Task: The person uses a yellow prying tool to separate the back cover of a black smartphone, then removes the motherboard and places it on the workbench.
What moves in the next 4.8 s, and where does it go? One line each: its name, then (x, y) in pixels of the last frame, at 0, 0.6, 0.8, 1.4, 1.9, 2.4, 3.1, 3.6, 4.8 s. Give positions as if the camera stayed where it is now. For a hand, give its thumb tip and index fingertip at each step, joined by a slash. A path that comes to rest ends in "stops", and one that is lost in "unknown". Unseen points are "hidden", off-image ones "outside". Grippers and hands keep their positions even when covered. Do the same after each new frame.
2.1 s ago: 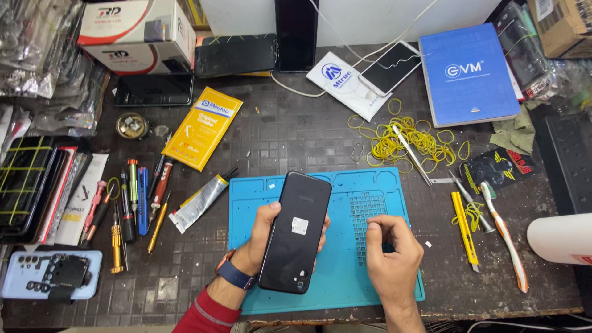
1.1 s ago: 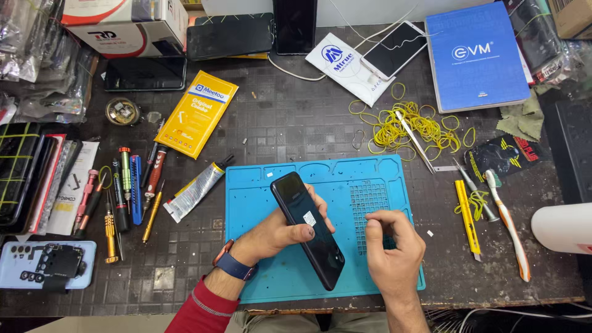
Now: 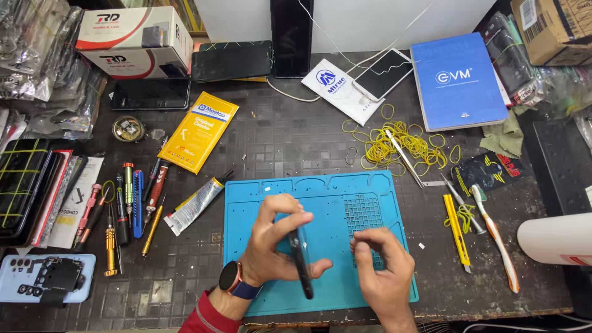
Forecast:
black smartphone: (300, 254) (314, 258) (321, 266) (324, 262) (330, 263) (326, 257) (313, 238) (317, 242) (318, 233)
left hand: (328, 265)/(310, 217) (329, 269)/(322, 221) (338, 271)/(329, 231) (344, 269)/(340, 248) (342, 261)/(349, 257) (337, 255)/(345, 244) (326, 230)/(306, 210) (312, 226)/(317, 222) (325, 263)/(291, 173)
right hand: (360, 242)/(359, 234) (330, 306)/(331, 271) (336, 308)/(335, 280) (344, 305)/(347, 279) (353, 304)/(353, 279) (354, 297)/(354, 288) (345, 292)/(349, 289) (341, 289)/(341, 253) (341, 283)/(339, 252)

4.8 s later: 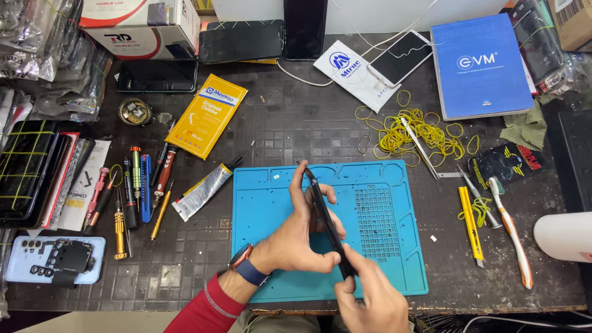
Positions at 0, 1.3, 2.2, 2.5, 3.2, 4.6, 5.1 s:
left hand: (336, 256)/(302, 162) (328, 254)/(301, 157) (339, 274)/(308, 171) (338, 274)/(317, 186) (326, 254)/(316, 192) (325, 257)/(326, 193) (326, 257)/(328, 192)
right hand: (351, 276)/(350, 245) (340, 281)/(340, 246) (340, 244)/(348, 214) (344, 249)/(358, 231) (346, 265)/(352, 248) (361, 261)/(366, 248) (362, 260)/(365, 247)

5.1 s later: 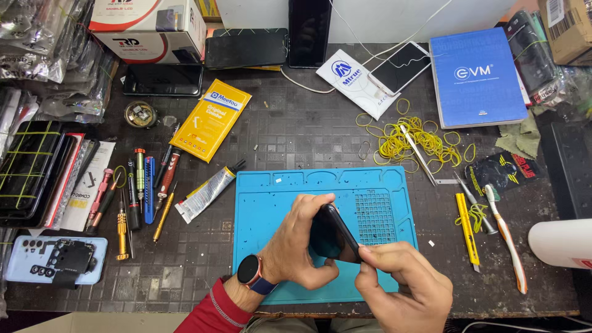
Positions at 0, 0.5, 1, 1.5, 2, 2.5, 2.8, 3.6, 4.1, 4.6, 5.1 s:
black smartphone: (333, 235) (334, 233) (334, 229) (333, 226) (336, 226) (330, 211) (329, 210) (327, 218) (308, 209) (328, 214) (348, 232)
left hand: (327, 259)/(331, 195) (328, 258)/(332, 194) (326, 254)/(330, 191) (327, 253)/(330, 187) (326, 251)/(327, 184) (315, 231)/(346, 175) (312, 232)/(348, 175) (328, 242)/(342, 190) (341, 244)/(306, 171) (349, 256)/(328, 184) (360, 275)/(346, 206)
right hand: (363, 262)/(366, 249) (364, 261)/(369, 248) (363, 256)/(368, 243) (363, 257)/(367, 240) (368, 252)/(373, 238) (380, 225)/(381, 215) (372, 223)/(372, 214) (383, 221)/(374, 215) (379, 225)/(370, 221) (372, 227)/(366, 223) (389, 240)/(389, 225)

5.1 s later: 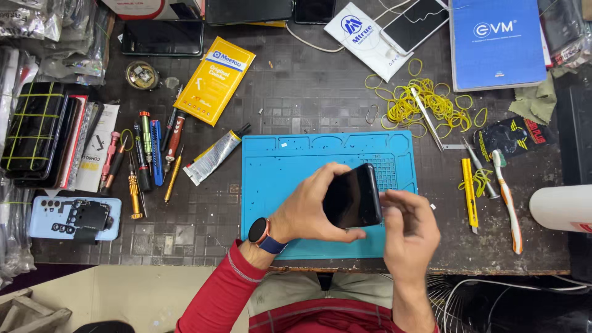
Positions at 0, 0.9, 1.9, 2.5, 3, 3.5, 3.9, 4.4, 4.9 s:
black smartphone: (352, 197) (350, 195) (339, 183) (322, 174) (334, 170) (335, 171) (338, 174) (341, 177) (326, 197)
yellow utility knife: (469, 195) (469, 195) (469, 195) (469, 195) (469, 195) (469, 195) (469, 195) (469, 197) (500, 238)
left hand: (360, 237)/(352, 172) (359, 227)/(347, 170) (360, 220)/(341, 169) (347, 191)/(326, 154) (348, 210)/(338, 154) (349, 209)/(340, 150) (346, 215)/(332, 146) (349, 221)/(342, 154) (338, 197)/(330, 177)
right hand: (391, 206)/(392, 191) (376, 220)/(385, 195) (367, 218)/(368, 203) (342, 227)/(344, 202) (350, 225)/(351, 198) (347, 224)/(352, 199) (413, 206)/(422, 191) (469, 219)/(480, 211) (454, 221)/(472, 222)

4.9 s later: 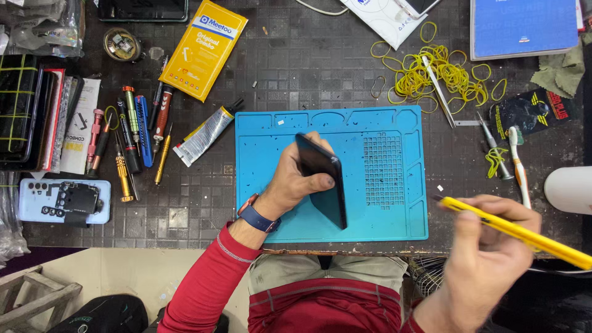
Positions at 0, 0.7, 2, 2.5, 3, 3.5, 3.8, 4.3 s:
black smartphone: (323, 180) (324, 187) (333, 186) (326, 187) (325, 186) (321, 183) (325, 186) (329, 195)
yellow utility knife: (516, 232) (409, 206) (429, 187) (399, 210) (399, 208) (362, 223) (393, 210) (410, 185)
left hand: (336, 181)/(328, 158) (304, 153)/(299, 145) (304, 150)/(307, 150) (311, 155)/(310, 153) (311, 156)/(310, 154) (314, 157)/(308, 160) (314, 158)/(307, 160) (315, 167)/(304, 162)
right hand: (463, 208)/(483, 209) (369, 186)/(376, 175) (386, 174)/(398, 167) (352, 180)/(374, 180) (351, 181)/(374, 179) (336, 180)/(352, 189) (347, 178)/(365, 179) (355, 181)/(371, 178)

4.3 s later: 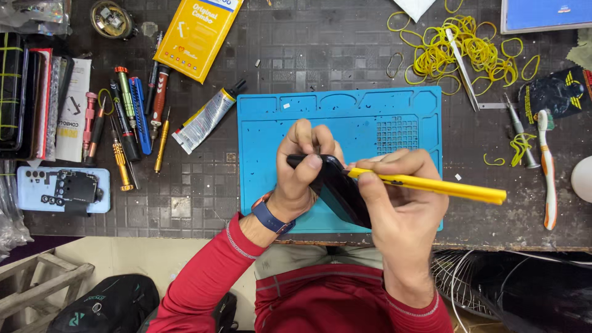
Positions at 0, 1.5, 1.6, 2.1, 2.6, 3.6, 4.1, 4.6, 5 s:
black smartphone: (334, 188) (358, 180) (357, 181) (356, 188) (359, 192) (359, 193) (374, 189) (374, 183) (344, 170)
yellow utility knife: (427, 185) (449, 235) (448, 236) (456, 276) (448, 275) (430, 270) (420, 266) (479, 223) (508, 197)
left hand: (319, 158)/(308, 150) (372, 205)/(353, 155) (372, 205)/(351, 157) (386, 200)/(347, 170) (394, 210)/(349, 177) (397, 204)/(346, 177) (411, 201)/(362, 170) (403, 187)/(366, 168) (358, 177)/(326, 159)
right hand: (364, 174)/(382, 171) (396, 218)/(414, 214) (397, 219)/(415, 215) (408, 252)/(438, 245) (402, 237)/(431, 237) (384, 223)/(410, 235) (387, 221)/(414, 230) (419, 198)/(437, 199) (532, 195)/(469, 173)

